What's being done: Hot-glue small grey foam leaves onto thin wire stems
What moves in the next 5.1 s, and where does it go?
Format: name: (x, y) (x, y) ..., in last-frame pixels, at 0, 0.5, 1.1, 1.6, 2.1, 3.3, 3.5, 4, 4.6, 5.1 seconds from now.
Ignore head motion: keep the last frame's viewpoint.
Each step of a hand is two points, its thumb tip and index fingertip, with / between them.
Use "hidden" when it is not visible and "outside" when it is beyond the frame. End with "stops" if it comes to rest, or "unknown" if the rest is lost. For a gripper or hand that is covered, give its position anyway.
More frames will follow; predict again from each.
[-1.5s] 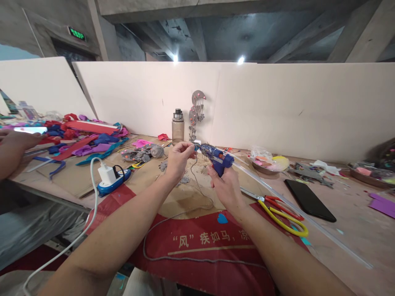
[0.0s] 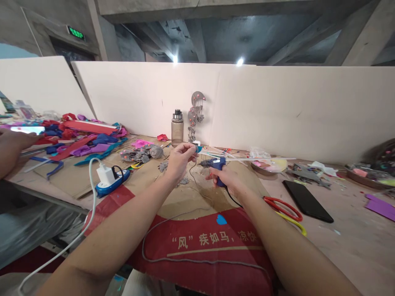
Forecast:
blue hot glue gun: (215, 164) (213, 172) stops
small blue foam leaf with grey cord: (199, 149) (203, 153) (206, 157) (207, 158) (207, 159) (210, 165) (212, 165) (210, 164) (210, 165) (186, 139)
left hand: (198, 147)/(195, 149) (202, 152)/(201, 153) (204, 155)/(203, 157) (206, 156)/(203, 157) (207, 156)/(204, 158) (212, 162)/(210, 165) (215, 166)/(214, 166) (214, 163)/(212, 165) (213, 163)/(211, 165) (187, 138)/(186, 140)
right hand: (209, 169)/(211, 174) (219, 160)/(221, 162) (211, 158)/(212, 160) (212, 158)/(213, 160) (212, 158)/(211, 158) (214, 163)/(213, 166) (214, 163)/(213, 167) (214, 164)/(213, 163) (215, 164)/(214, 164) (202, 173)/(198, 181)

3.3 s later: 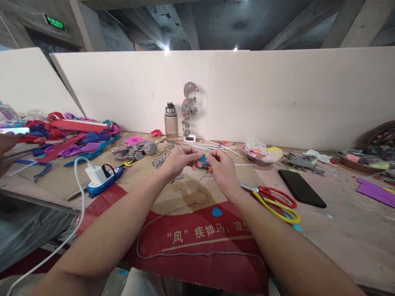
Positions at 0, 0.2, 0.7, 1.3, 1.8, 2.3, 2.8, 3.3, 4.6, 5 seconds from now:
blue hot glue gun: (203, 166) (203, 166) (203, 166) (203, 166) (203, 166) (208, 165) (219, 140) (212, 142) (210, 144) (214, 142)
small blue foam leaf with grey cord: (203, 159) (205, 158) (204, 157) (203, 158) (178, 133) (191, 141) (188, 138) (187, 139) stops
left hand: (205, 155)/(203, 158) (208, 159)/(208, 159) (207, 156)/(205, 159) (206, 156)/(204, 158) (178, 131)/(177, 133) (190, 140)/(190, 141) (187, 138)/(188, 140) (186, 138)/(186, 140) stops
right hand: (208, 156)/(207, 159) (207, 157)/(207, 160) (208, 157)/(206, 156) (208, 157)/(208, 158) (195, 167)/(191, 175) (216, 172)/(217, 168) (218, 150)/(220, 149) (212, 156)/(213, 144) stops

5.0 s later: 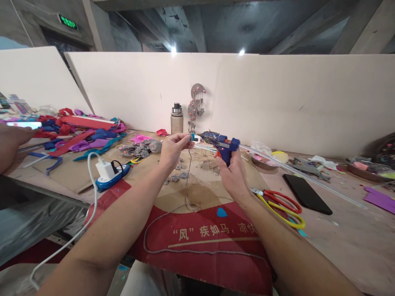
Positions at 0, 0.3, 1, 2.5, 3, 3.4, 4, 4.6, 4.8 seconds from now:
blue hot glue gun: (223, 143) (222, 143) (220, 145) (224, 147) (209, 167) stops
small blue foam leaf with grey cord: (192, 137) (193, 138) (195, 139) (195, 139) (203, 148) (208, 153) (209, 156) (209, 160) (210, 160)
left hand: (193, 136)/(191, 139) (194, 137)/(192, 140) (195, 138)/(194, 141) (195, 138)/(193, 141) (203, 146)/(201, 148) (207, 153)/(206, 154) (211, 155)/(208, 157) (212, 157)/(208, 162) (212, 155)/(212, 159)
right hand: (219, 157)/(220, 148) (219, 157)/(220, 147) (218, 159)/(218, 151) (218, 158)/(219, 155) (216, 158)/(218, 156) (209, 155)/(212, 155) (213, 155)/(210, 156) (214, 158)/(212, 160) (216, 158)/(214, 161)

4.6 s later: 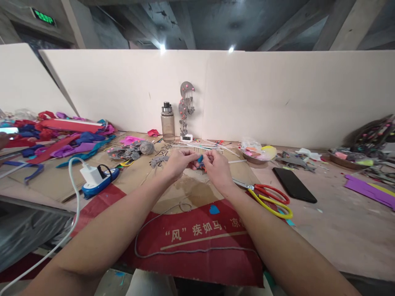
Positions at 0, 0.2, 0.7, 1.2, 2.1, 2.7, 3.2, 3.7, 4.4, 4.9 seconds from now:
blue hot glue gun: (201, 167) (201, 167) (201, 167) (201, 167) (201, 167) (201, 167) (201, 167) (206, 167) (217, 144) (208, 146)
small blue foam leaf with grey cord: (200, 159) (201, 158) (200, 162) (201, 160) (201, 158) (200, 157) (199, 158) (190, 145) (185, 141) (184, 141)
left hand: (202, 155)/(199, 160) (203, 153)/(203, 158) (202, 159)/(201, 163) (201, 158)/(201, 160) (199, 158)/(201, 161) (199, 158)/(200, 161) (201, 157)/(201, 157) (192, 144)/(190, 145) (186, 140)/(184, 142) (185, 140)/(183, 141)
right hand: (206, 156)/(204, 159) (207, 156)/(206, 159) (204, 158)/(203, 162) (207, 157)/(207, 161) (204, 159)/(203, 157) (203, 159)/(203, 160) (203, 159)/(203, 160) (213, 163)/(216, 169) (212, 156)/(213, 152) (203, 157)/(202, 156)

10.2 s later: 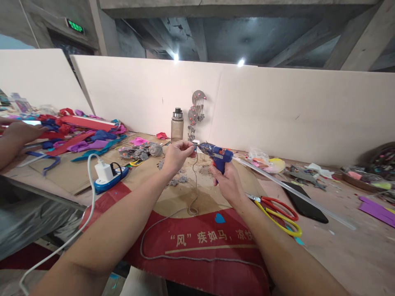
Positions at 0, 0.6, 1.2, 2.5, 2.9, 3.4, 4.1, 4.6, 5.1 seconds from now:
blue hot glue gun: (217, 154) (215, 167) hidden (212, 172) stops
small blue foam leaf with grey cord: (195, 148) (201, 153) (205, 157) (209, 164) (210, 164) (209, 166) (210, 168) (209, 170) (206, 164)
left hand: (196, 146)/(194, 148) (203, 153)/(201, 154) (203, 159)/(203, 158) (210, 163)/(208, 164) (210, 165)/(210, 165) (211, 161)/(208, 168) (213, 163)/(209, 167) (210, 169)/(212, 170) (206, 161)/(205, 163)

